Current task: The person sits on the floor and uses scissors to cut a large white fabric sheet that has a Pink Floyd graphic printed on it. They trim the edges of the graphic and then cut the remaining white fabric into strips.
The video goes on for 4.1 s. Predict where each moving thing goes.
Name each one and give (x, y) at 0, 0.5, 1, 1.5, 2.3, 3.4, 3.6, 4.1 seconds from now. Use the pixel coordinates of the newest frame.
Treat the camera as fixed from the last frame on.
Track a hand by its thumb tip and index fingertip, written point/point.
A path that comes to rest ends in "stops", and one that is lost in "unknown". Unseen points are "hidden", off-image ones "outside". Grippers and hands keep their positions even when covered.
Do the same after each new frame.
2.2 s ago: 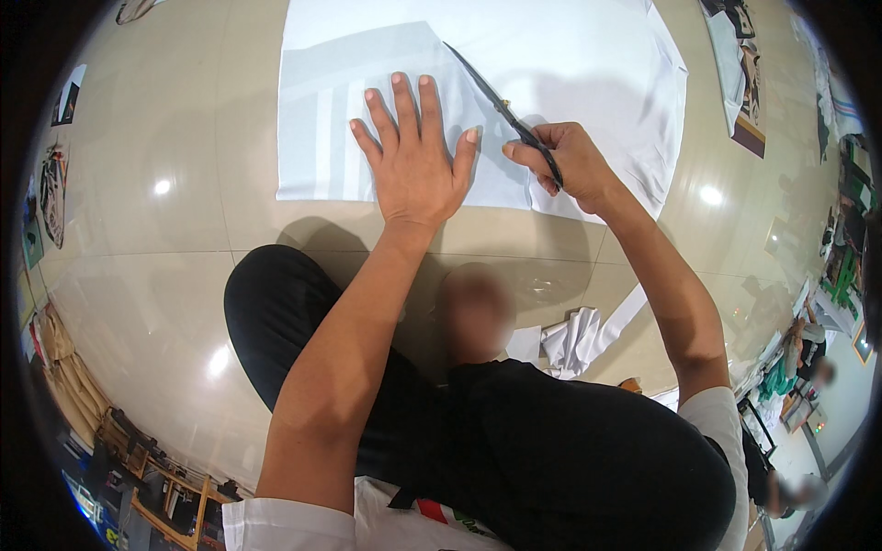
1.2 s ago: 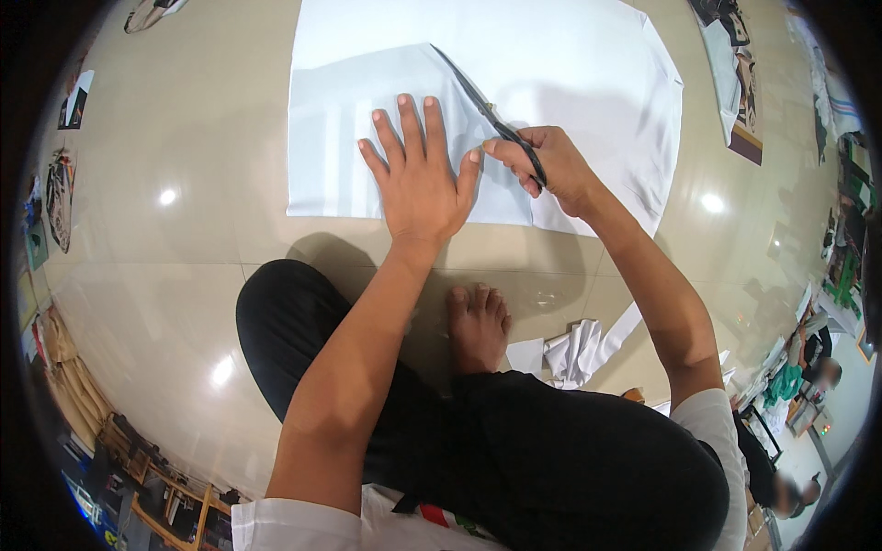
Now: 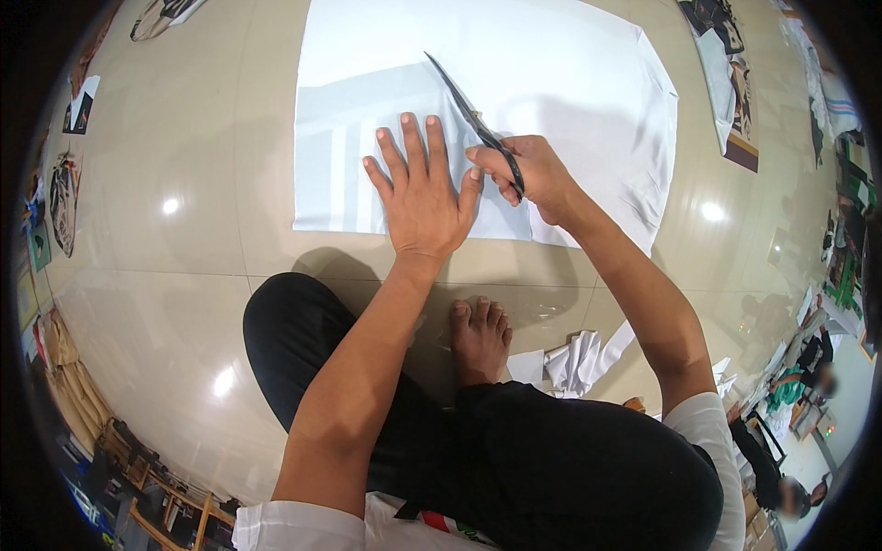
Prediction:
black tailor scissors: (477, 123) (474, 117) (470, 115) (489, 77) (483, 57) (463, 66) (446, 65) (432, 67)
right hand: (471, 153)/(490, 172) (467, 145)/(484, 167) (460, 146)/(479, 164) (512, 100)/(540, 111) (527, 71)/(553, 56) (506, 83)/(538, 66) (485, 84)/(523, 66) (471, 84)/(507, 64)

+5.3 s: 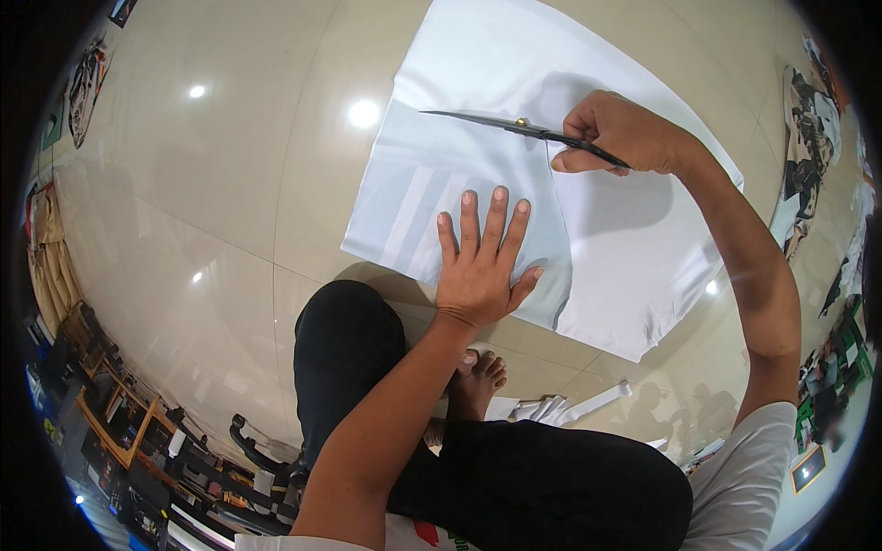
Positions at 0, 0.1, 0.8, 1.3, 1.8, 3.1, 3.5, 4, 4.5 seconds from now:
black tailor scissors: (522, 129) (518, 129) (496, 126) (490, 126) (486, 125) (470, 139) (461, 133) (640, 124) (596, 242)
large white fabric sheet: (586, 90) (586, 90) (586, 90) (586, 90) (586, 90) (586, 90) (586, 90) (586, 90) (610, 256)
pale blue striped fabric panel: (455, 196) (455, 196) (455, 196) (455, 196) (455, 196) (455, 196) (455, 196) (455, 196) (463, 298)
right hand: (555, 170)/(603, 163) (551, 169)/(601, 162) (531, 168)/(583, 158) (527, 168)/(573, 161) (519, 169)/(563, 163) (487, 184)/(522, 197) (477, 178)/(512, 190) (623, 174)/(660, 163) (572, 285)/(584, 282)

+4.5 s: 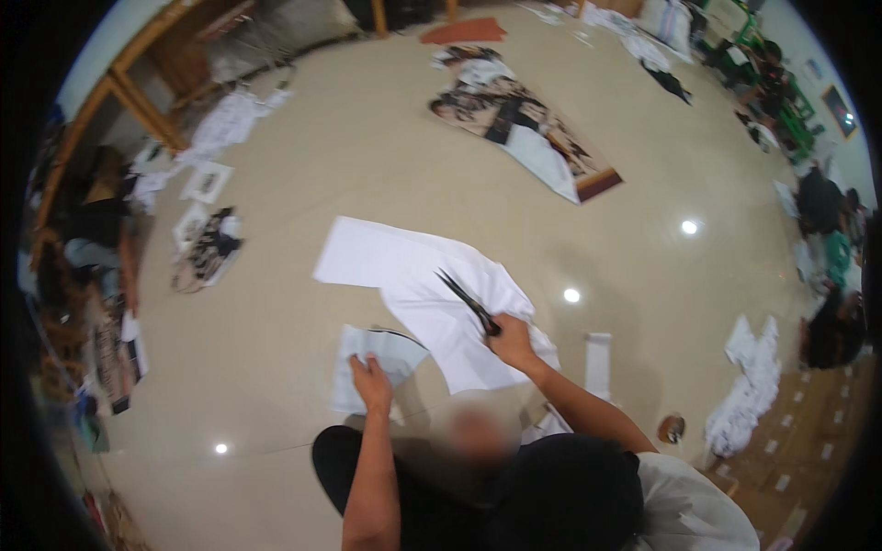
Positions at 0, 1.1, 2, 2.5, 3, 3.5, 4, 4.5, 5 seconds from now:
black tailor scissors: (475, 307) (529, 324) (564, 384) (758, 383) (619, 422) (615, 430) (615, 430) (615, 430) hidden
large white fabric sheet: (441, 296) (487, 321) (525, 402) (757, 384) stops
pale blue striped fabric panel: (375, 361) (249, 244) stops
long white fabric strip: (595, 386) (595, 386) (576, 368) (678, 358) stops
cigarette: hidden (705, 460) (705, 460) (705, 460) (705, 460) (706, 456) (697, 457) (725, 453) (644, 342)
left hand: (368, 357)/(362, 357) (368, 324)/(346, 284) (444, 362)/(446, 357) (290, 377)/(291, 364) (333, 354)/(335, 347) (320, 361)/(323, 350) (326, 357)/(328, 349) (332, 364)/(332, 353) (384, 544)/(378, 536)
right hand: (485, 337)/(490, 329) (512, 358)/(514, 352) (576, 408)/(588, 393) (741, 399)/(751, 404) (607, 439)/(618, 444) (667, 449)/(671, 445) (669, 453)/(672, 450) (684, 442)/(689, 436) (606, 319)/(602, 315)

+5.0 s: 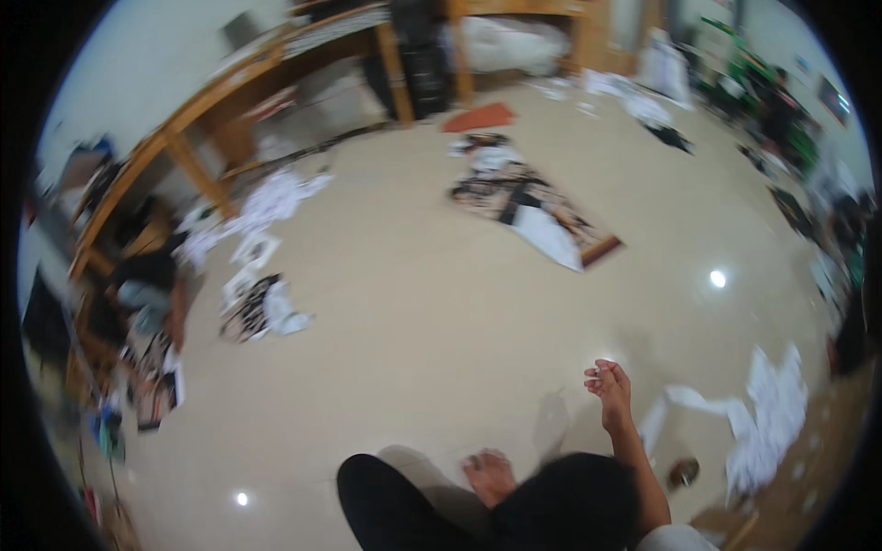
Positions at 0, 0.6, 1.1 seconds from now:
cigarette: (598, 375) (168, 386) hidden
left hand: outside (304, 496)/(307, 492) (167, 523)/(185, 517)
right hand: (593, 369)/(591, 366) (304, 449)/(305, 445) (174, 520)/(174, 519)

